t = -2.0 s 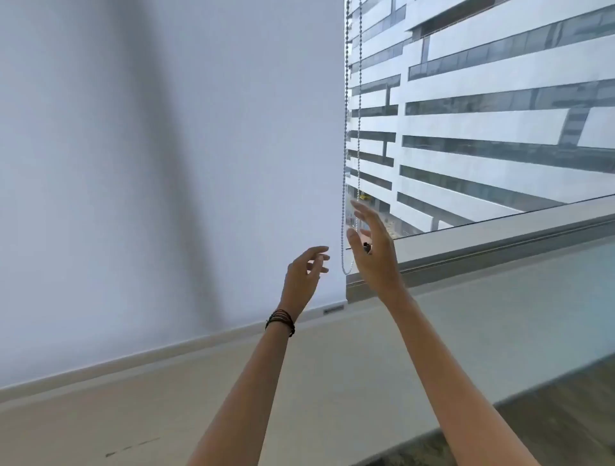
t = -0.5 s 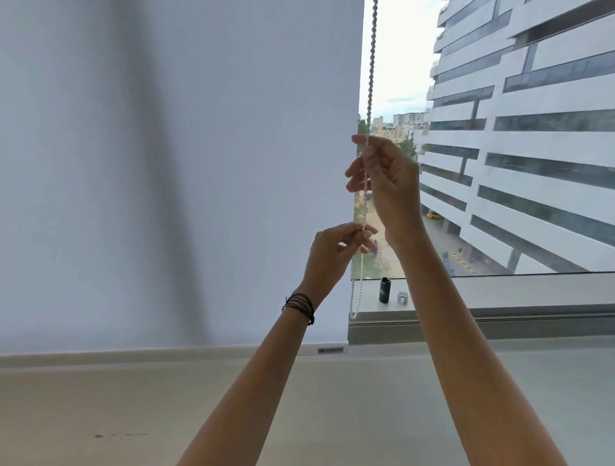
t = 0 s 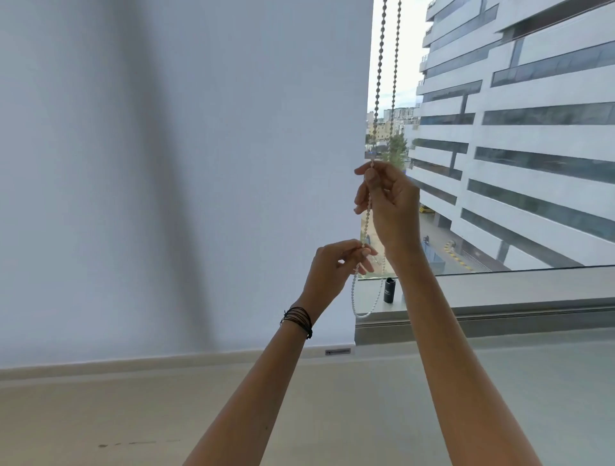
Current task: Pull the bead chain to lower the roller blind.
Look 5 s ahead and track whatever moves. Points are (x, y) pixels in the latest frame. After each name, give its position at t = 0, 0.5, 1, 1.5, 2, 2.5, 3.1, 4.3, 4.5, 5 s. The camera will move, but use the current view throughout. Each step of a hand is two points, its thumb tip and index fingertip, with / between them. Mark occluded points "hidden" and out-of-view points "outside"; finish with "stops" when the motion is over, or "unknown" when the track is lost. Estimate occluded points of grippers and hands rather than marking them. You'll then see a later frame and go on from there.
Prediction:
white bead chain: (373, 159) (378, 178) (367, 182) (363, 181) (364, 191) (368, 196) (368, 190) (379, 115) (378, 111) (373, 109)
white roller blind: (183, 183) (183, 183) (183, 183) (195, 198) (196, 202) (201, 196) (163, 130) (163, 130) (163, 130) (170, 127)
left hand: (365, 248)/(374, 252) (369, 259)/(380, 269) (363, 265)/(374, 276) (360, 267)/(370, 277) (362, 285)/(369, 297) (361, 319)/(365, 332) (345, 284)/(354, 283) (396, 71)/(395, 60) (393, 58)/(397, 56) (382, 73)/(397, 82)
right hand: (368, 170)/(356, 171) (377, 172)/(363, 181) (370, 177)/(356, 189) (364, 186)/(352, 197) (365, 214)/(352, 223) (362, 259)/(353, 266) (361, 275)/(353, 282) (375, 133)/(362, 129) (374, 128)/(359, 131) (375, 140)/(358, 157)

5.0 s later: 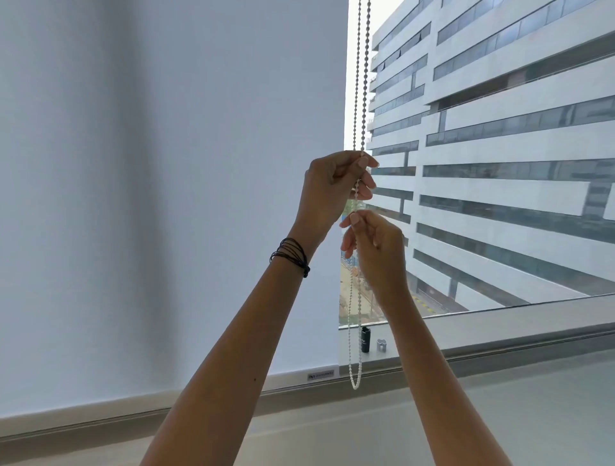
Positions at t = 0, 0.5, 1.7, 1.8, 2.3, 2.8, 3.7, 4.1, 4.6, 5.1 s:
white bead chain: (357, 192) (356, 197) (350, 195) (350, 197) (351, 202) (348, 209) (349, 221) stops
left hand: (359, 161)/(371, 168) (356, 167)/(369, 172) (348, 224)/(359, 230) (347, 226)/(357, 232) (347, 246)/(358, 252) (343, 272)/(353, 277) (341, 319)/(349, 327) (341, 333)/(349, 341) (340, 336)/(350, 344) (335, 337)/(345, 346)
right hand: (355, 212)/(342, 225) (354, 218)/(341, 230) (346, 266)/(337, 276) (346, 267)/(337, 278) (347, 287)/(339, 298) (345, 311)/(337, 322) (345, 360)/(339, 371) (341, 371)/(337, 383) (367, 271)/(355, 267) (348, 178)/(334, 178)

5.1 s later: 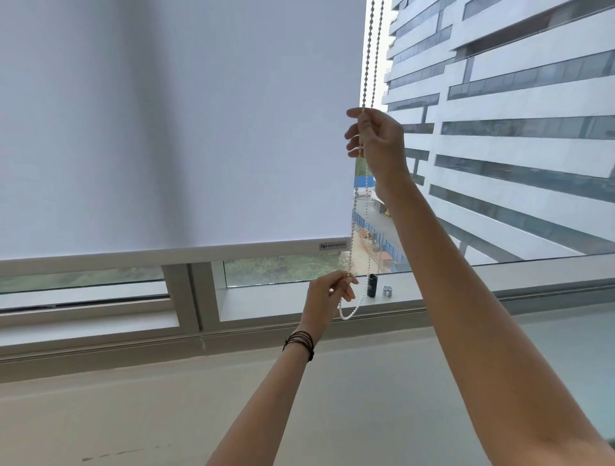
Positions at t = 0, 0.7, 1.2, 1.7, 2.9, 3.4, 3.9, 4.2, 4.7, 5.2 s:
white bead chain: (358, 165) (368, 166) (373, 158) (374, 144) (368, 133) (370, 137) (361, 142) (361, 144) (359, 148) (360, 151)
white roller blind: (178, 132) (178, 132) (178, 132) (185, 107) (186, 86) (194, 87) (192, 88) (194, 89) (199, 89) (199, 85)
left hand: (345, 277)/(354, 285) (343, 282)/(352, 287) (340, 231)/(350, 229) (357, 82)/(365, 82) (366, 106)/(370, 111) (367, 142)/(375, 148) (358, 168)/(364, 172) (355, 184)/(361, 190) (351, 206)/(358, 210) (352, 223)/(358, 229)
right hand: (364, 119)/(349, 119) (374, 125)/(361, 136) (377, 123)/(364, 138) (374, 141)/(363, 160) (367, 171)/(358, 186) (368, 198)/(358, 213) (359, 223)/(351, 236) (357, 237)/(349, 250) (352, 257)/(346, 267) (350, 270)/(344, 280)

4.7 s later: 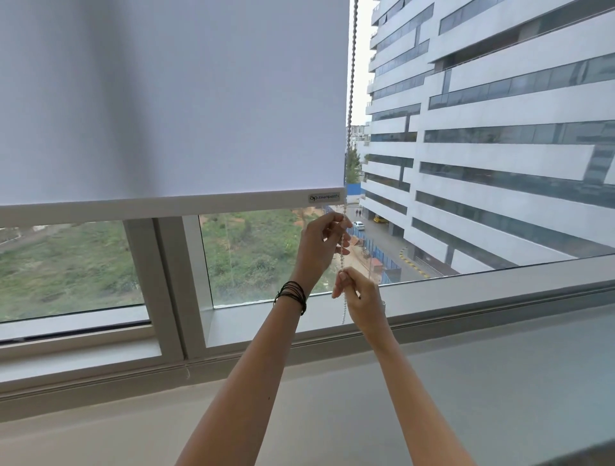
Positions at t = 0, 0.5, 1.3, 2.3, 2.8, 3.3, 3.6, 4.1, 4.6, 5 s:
white bead chain: (347, 163) (348, 166) (349, 174) (344, 177) (354, 160) (355, 127) (356, 135) (347, 136) (351, 115) (344, 137)
white roller blind: (173, 108) (173, 103) (180, 106) outside outside outside outside outside outside (146, 5)
left hand: (341, 223)/(348, 226) (342, 240)/(348, 246) (343, 258)/(347, 262) (339, 294)/(342, 302) (347, 292)/(347, 297) (343, 262)/(347, 257) (327, 176)/(340, 173) (339, 23)/(346, 26) (349, 46)/(364, 50) (342, 88)/(353, 96)
right hand: (344, 275)/(337, 287) (342, 288)/(336, 300) (338, 304)/(333, 318) (363, 308)/(347, 307) (361, 170)/(344, 172) (359, 102)/(342, 105) (358, 105)/(342, 118) (348, 109)/(334, 128) (358, 120)/(342, 136) (347, 151)/(336, 168)

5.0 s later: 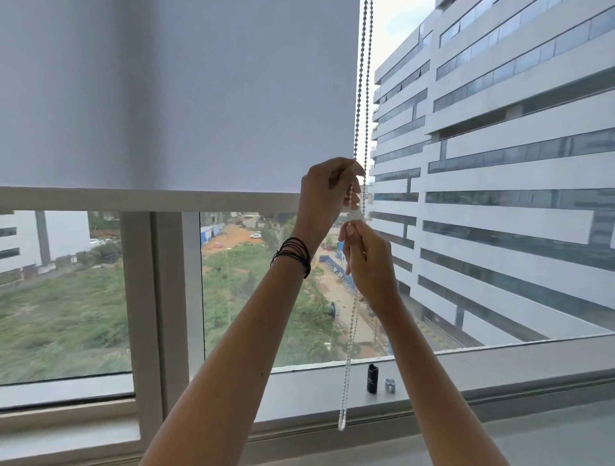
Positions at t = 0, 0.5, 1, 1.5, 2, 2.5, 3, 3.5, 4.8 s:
white bead chain: (351, 213) (346, 213) (345, 206) (343, 217) (344, 221) (345, 225) (345, 240) (349, 242) (353, 225)
white roller blind: (178, 106) (184, 102) (184, 96) (185, 101) (185, 101) (187, 92) (257, 97) (330, 103) (163, 37)
left hand: (349, 171)/(359, 177) (339, 217)/(350, 222) (337, 237)/(345, 242) (336, 238)/(344, 242) (333, 264)/(342, 268) (336, 303)/(343, 308) (337, 344)/(345, 353) (336, 357)/(347, 366) (338, 384)/(346, 393)
right hand: (353, 227)/(342, 242) (345, 266)/(336, 279) (343, 286)/(334, 298) (341, 287)/(331, 299) (340, 311)/(331, 325) (340, 349)/(332, 364) (338, 388)/(332, 406) (338, 399)/(333, 418) (351, 224)/(335, 220)

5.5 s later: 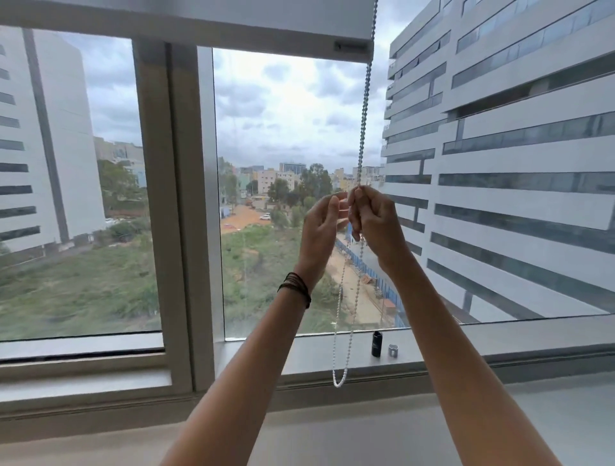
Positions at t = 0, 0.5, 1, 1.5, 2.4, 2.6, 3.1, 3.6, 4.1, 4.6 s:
white bead chain: (358, 190) (359, 185) (352, 193) (360, 194) (362, 199) (361, 200) (364, 205) (362, 212) (359, 226) (363, 207)
white roller blind: (192, 22) (192, 22) (212, 24) (295, 26) hidden hidden hidden hidden hidden hidden
left hand: (334, 200)/(346, 197) (354, 143)/(371, 149) (347, 161)/(362, 169) (353, 192)/(366, 200) (350, 257)/(361, 265) (351, 266)/(360, 275) (351, 293)/(359, 302) (350, 312)/(356, 324) (345, 344)/(353, 354) (349, 334)/(358, 345)
right hand: (358, 191)/(347, 205) (357, 190)/(348, 208) (350, 202)/(343, 218) (356, 232)/(349, 246) (356, 295)/(349, 304) (354, 303)/(348, 314) (356, 327)/(348, 339) (352, 346)/(349, 361) (347, 377)/(344, 384) (372, 287)/(362, 284)

